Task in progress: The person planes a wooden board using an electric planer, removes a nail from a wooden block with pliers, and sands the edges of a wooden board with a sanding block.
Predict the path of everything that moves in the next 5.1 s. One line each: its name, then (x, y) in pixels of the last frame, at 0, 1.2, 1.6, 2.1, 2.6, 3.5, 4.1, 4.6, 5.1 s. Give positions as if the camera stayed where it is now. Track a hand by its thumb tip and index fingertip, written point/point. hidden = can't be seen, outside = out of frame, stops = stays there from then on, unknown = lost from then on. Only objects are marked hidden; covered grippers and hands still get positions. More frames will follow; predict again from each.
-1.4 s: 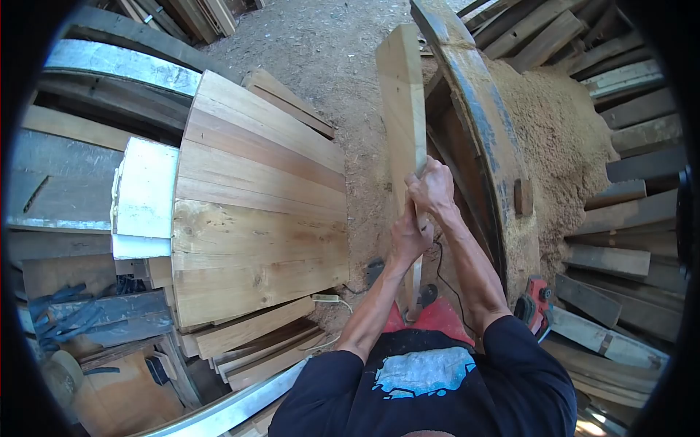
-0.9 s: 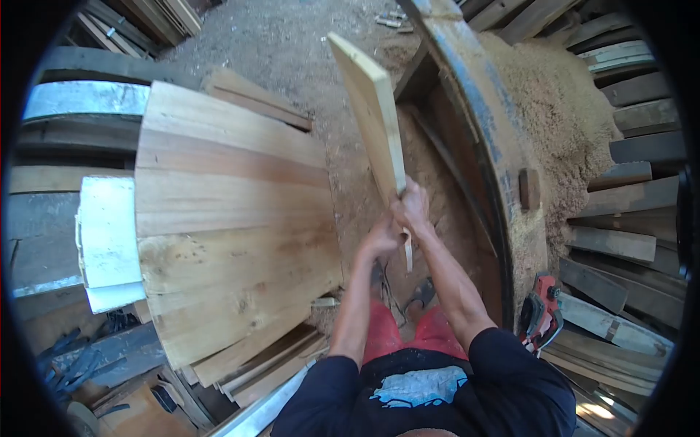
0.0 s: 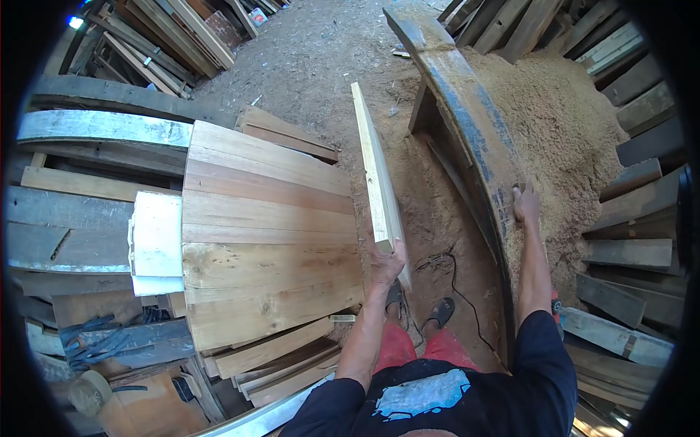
light wooden board: (380, 191) (409, 206) (403, 209) (388, 211) (366, 201) (381, 202) stops
sanding block: (522, 197) (436, 242) (420, 179) (402, 211) (372, 150) (377, 128) (374, 109) (378, 113) (495, 139)
left hand: (394, 242)/(381, 218) (435, 284)/(418, 256) (422, 299)/(407, 267) (402, 313)/(386, 279) (380, 305)/(362, 266) (396, 237)/(373, 203) (401, 235)/(378, 204) (399, 237)/(376, 205) (390, 211)/(374, 191)
right hand: (512, 192)/(531, 174) (428, 246)/(436, 223) (410, 183)/(426, 163) (395, 216)/(409, 191) (363, 154)/(380, 137) (370, 133)/(382, 119) (368, 111)/(379, 101) (371, 117)/(383, 105) (486, 139)/(501, 128)

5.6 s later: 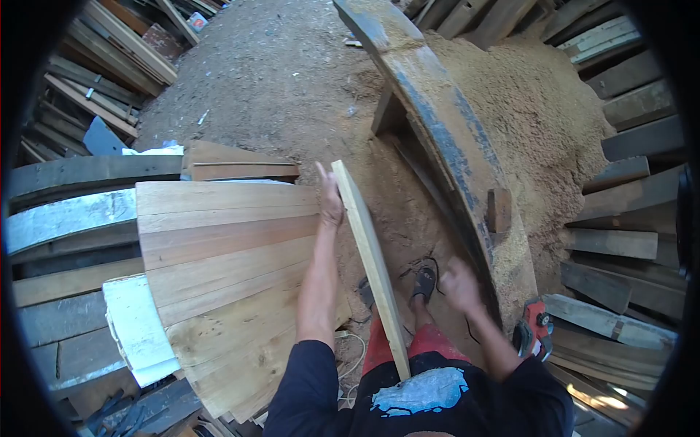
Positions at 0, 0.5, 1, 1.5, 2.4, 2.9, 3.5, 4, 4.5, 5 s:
light wooden board: (372, 262) (376, 269) (354, 226) (355, 177) (352, 195) (353, 197) (359, 201) (361, 214) (368, 228) (363, 225)
sanding block: (499, 211) (499, 211) (499, 211) (499, 211) (504, 193) (390, 236) (384, 213) (373, 203) (383, 243) (387, 278)
left hand: (333, 175)/(322, 163) (339, 159)/(356, 177) (283, 150)/(329, 177) (356, 173)/(366, 186) (370, 235)/(359, 222) (392, 249)/(361, 227) (402, 284)/(371, 255) (398, 307)/(374, 282) (394, 326)/(377, 308) (393, 315)/(376, 291)
right hand: (448, 278)/(450, 266) (410, 336)/(412, 347) (399, 309)/(395, 312) (369, 254)/(386, 221) (493, 194)/(514, 176) (390, 229)/(389, 202) (379, 219)/(384, 197) (367, 209)/(377, 186) (378, 249)/(386, 226) (382, 287)/(392, 262)

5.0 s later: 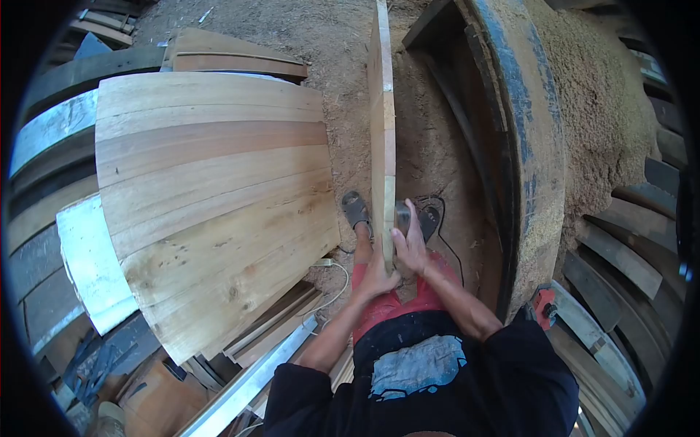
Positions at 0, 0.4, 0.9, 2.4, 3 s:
light wooden board: (383, 142) (386, 137) (384, 135) (382, 103) (383, 116)
sanding block: (402, 216) (409, 143) (403, 73) outside (558, 91)
left hand: (398, 263)/(383, 230) (397, 260)/(381, 232) (395, 259)/(378, 232) (398, 162)/(377, 135) (393, 158)/(381, 140)
right hand: (395, 227)/(413, 197) (400, 152)/(416, 130) (394, 80)/(408, 66) outside (549, 98)/(574, 93)

